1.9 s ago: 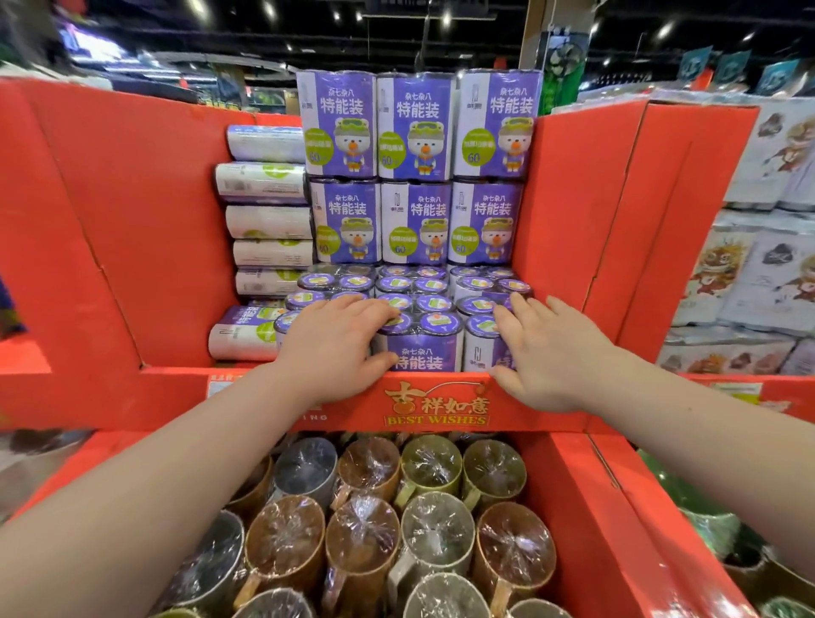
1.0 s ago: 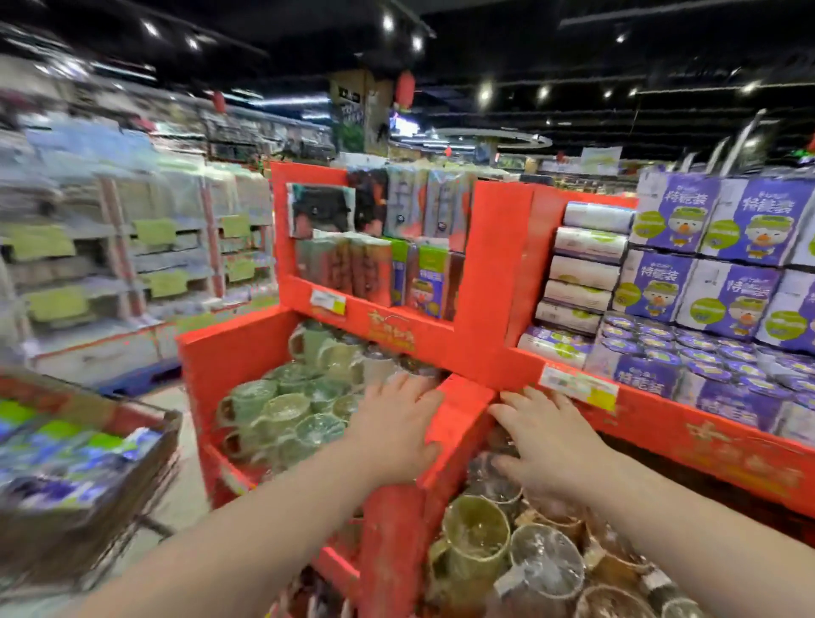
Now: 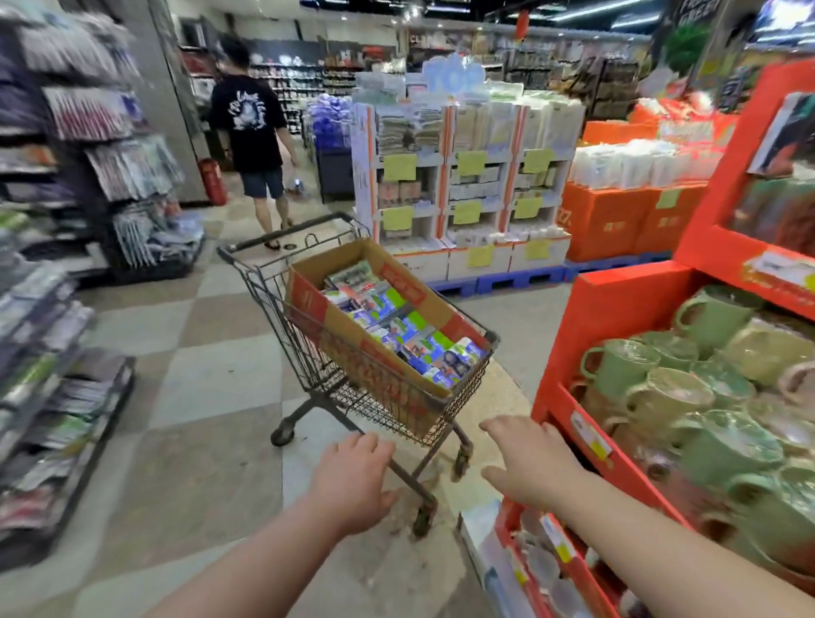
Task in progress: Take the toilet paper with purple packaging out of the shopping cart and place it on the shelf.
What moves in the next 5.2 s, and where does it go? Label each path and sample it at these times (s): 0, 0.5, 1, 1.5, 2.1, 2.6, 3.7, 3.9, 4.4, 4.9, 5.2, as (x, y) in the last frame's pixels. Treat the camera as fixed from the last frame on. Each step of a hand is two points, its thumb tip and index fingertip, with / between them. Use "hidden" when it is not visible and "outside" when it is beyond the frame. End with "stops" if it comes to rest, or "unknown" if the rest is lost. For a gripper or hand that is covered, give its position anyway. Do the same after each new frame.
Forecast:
purple roll pack: hidden (400, 374) (400, 374) (400, 374) (400, 374) (377, 372) (414, 346) (418, 354) (444, 457) outside outside
purple roll pack: hidden (377, 343) (377, 343) (377, 343) (377, 343) (357, 339) (385, 319) (397, 323) (452, 403) outside outside
left hand: (401, 486)/(397, 434) (413, 345)/(409, 316) (383, 339)/(385, 318) (361, 327)/(367, 315) (361, 311)/(357, 308) (361, 321)/(353, 314) (382, 297)/(384, 304) (386, 298)/(394, 306) (430, 363)/(447, 369) outside outside
right hand: (480, 457)/(477, 416) (464, 429)/(456, 406) (432, 355)/(435, 342) (408, 325)/(415, 315) (390, 336)/(400, 338) (385, 345)/(394, 356) (403, 316)/(414, 327) (408, 321)/(419, 332) (434, 420)/(443, 427) outside outside

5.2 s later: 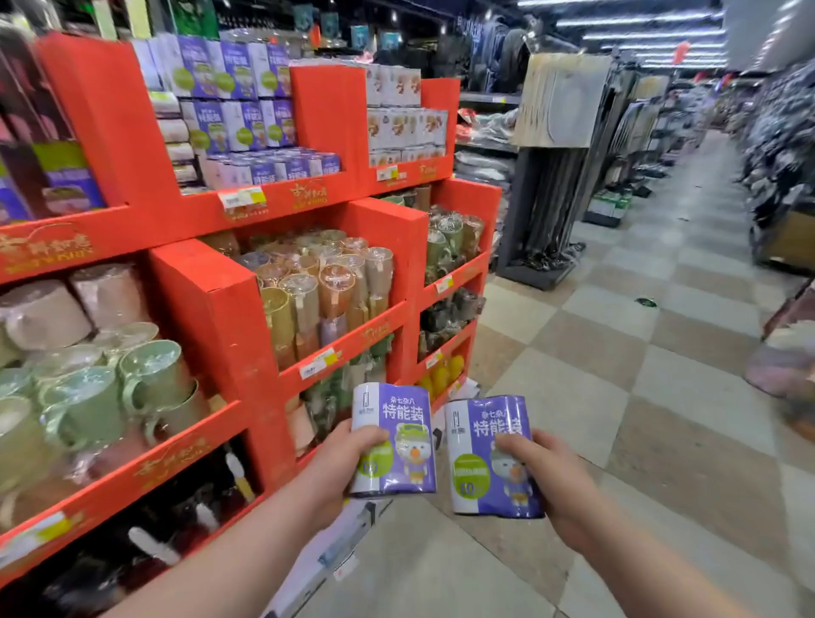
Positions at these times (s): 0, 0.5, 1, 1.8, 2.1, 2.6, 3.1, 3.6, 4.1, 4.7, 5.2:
purple roll pack: (493, 456) (505, 314) (452, 262) (338, 188) (292, 148) (243, 127) (211, 134) stops
purple roll pack: (393, 438) (444, 309) (404, 263) (302, 206) (257, 186) (231, 178) (223, 185) (235, 151) (262, 128) (253, 133) (264, 124)
left hand: (386, 439)/(397, 429) (439, 301)/(444, 300) (406, 254)/(403, 255) (304, 200)/(301, 195) (260, 178)/(253, 175) (235, 172)/(225, 168) (231, 178)/(210, 178) (238, 146)/(221, 144) (277, 162)/(247, 161) (267, 169)/(247, 160) (278, 159)/(250, 160)
right hand: (491, 441)/(490, 440) (508, 304)/(504, 306) (453, 249)/(449, 253) (334, 168)/(335, 177) (293, 128)/(291, 136) (246, 117)/(246, 112) (223, 137)/(225, 127) (230, 109)/(230, 117) (266, 125)/(266, 120) (262, 145)/(267, 133) (276, 136)/(271, 127)

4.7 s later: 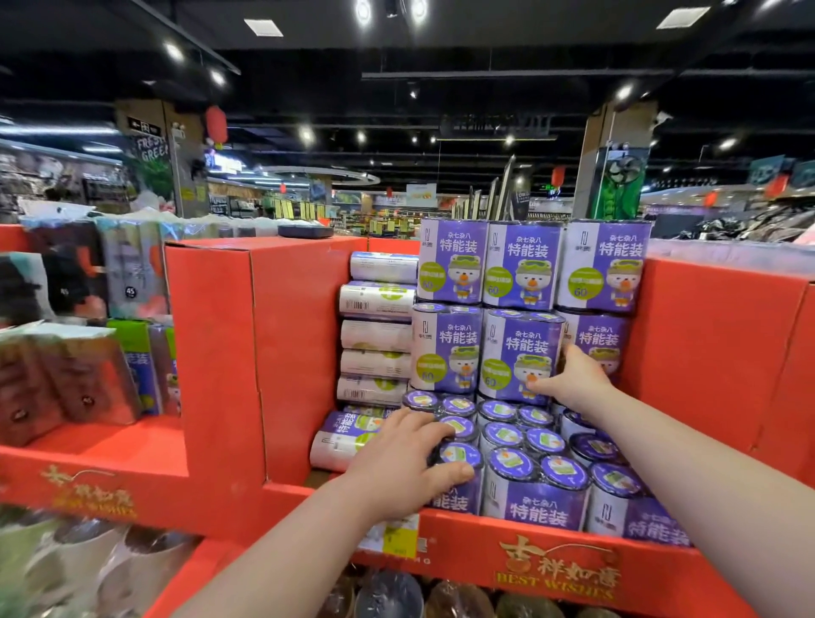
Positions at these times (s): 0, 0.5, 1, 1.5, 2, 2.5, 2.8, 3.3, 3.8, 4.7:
left hand: (467, 465)/(455, 419) (480, 474)/(445, 434) outside/(321, 616) outside unknown
right hand: (521, 384)/(548, 359) (531, 394)/(536, 369) outside outside unknown

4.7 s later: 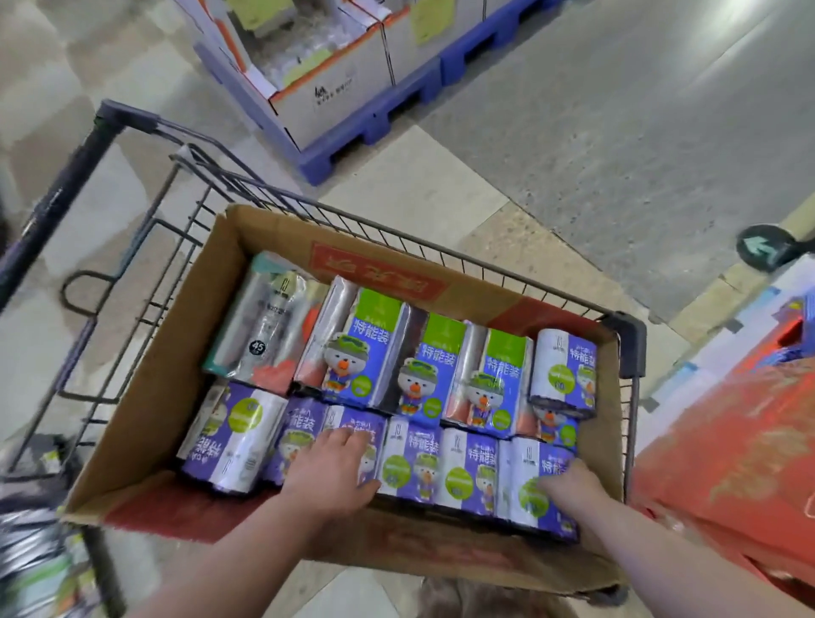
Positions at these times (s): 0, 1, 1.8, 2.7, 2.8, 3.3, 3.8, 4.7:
purple roll pack: (540, 486) (520, 484) outside hidden hidden hidden hidden hidden
purple roll pack: (236, 436) (244, 435) (355, 506) hidden hidden hidden hidden hidden
left hand: (380, 471)/(369, 423) (265, 420)/(226, 417) (378, 502)/(364, 430) unknown
right hand: (538, 490)/(548, 483) (504, 472)/(516, 480) outside/(531, 611) unknown

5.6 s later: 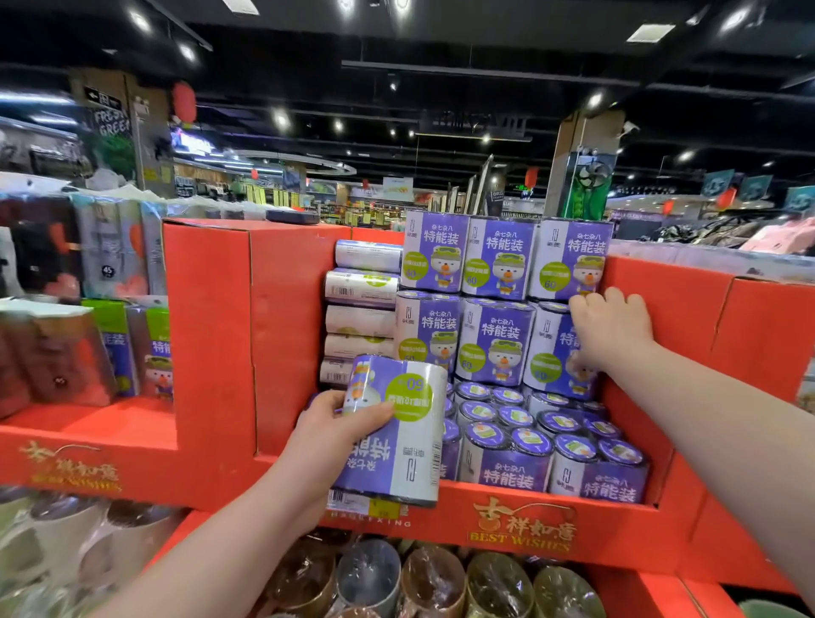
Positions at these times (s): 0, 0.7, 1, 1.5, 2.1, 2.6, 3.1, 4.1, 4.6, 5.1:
purple roll pack: (391, 428) (446, 355) (440, 342) (430, 342) (431, 344) (431, 344) (431, 344) hidden hidden hidden
left hand: (392, 408)/(375, 401) (392, 331)/(422, 360) (429, 460)/(428, 400) (427, 456)/(428, 398) (424, 454)/(409, 389) (368, 612)/(345, 515) outside unknown
right hand: (567, 359)/(579, 309) (448, 379)/(447, 329) (445, 331)/(463, 318) (431, 368)/(454, 342) (450, 395)/(463, 365) outside/(392, 590) outside unknown

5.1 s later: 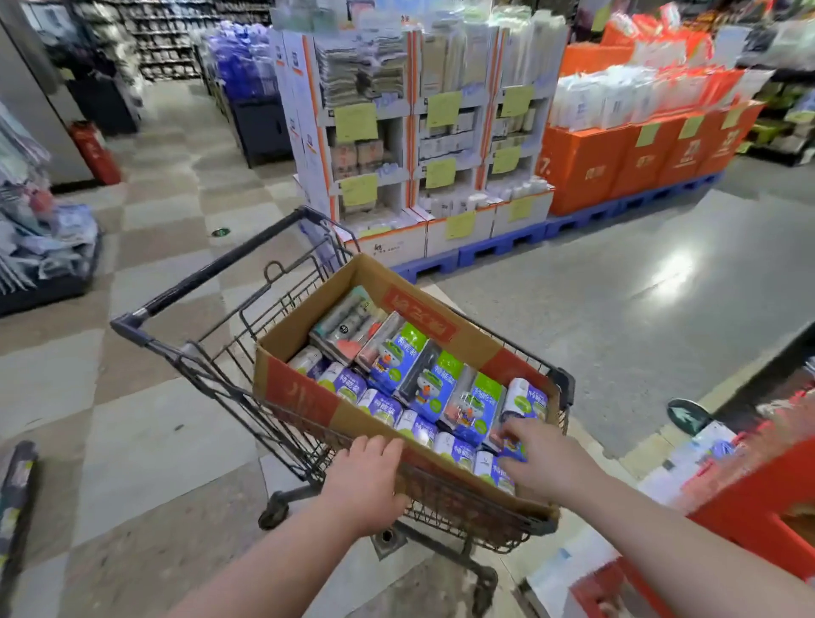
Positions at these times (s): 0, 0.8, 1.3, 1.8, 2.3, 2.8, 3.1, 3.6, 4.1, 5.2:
purple roll pack: (525, 403) (525, 403) (526, 405) (510, 410) (442, 411) (399, 414) (396, 411) (386, 419) (396, 394) outside
purple roll pack: (455, 451) (455, 451) (455, 451) (455, 451) (455, 451) (455, 451) (452, 449) (443, 445) (466, 411) outside
left hand: (408, 488)/(398, 434) (406, 387)/(400, 365) (406, 400)/(399, 384) (431, 403)/(426, 388) (452, 398)/(436, 395) (404, 406)/(392, 397) (407, 407)/(391, 397) (395, 413)/(384, 401) (405, 384)/(400, 377) outside
right hand: (499, 450)/(497, 433) (507, 401)/(518, 404) (520, 411)/(528, 418) (501, 403)/(533, 419) (447, 414)/(455, 412) (450, 459)/(463, 473) (448, 457)/(458, 475) (433, 455)/(451, 470) (464, 421)/(480, 430) outside

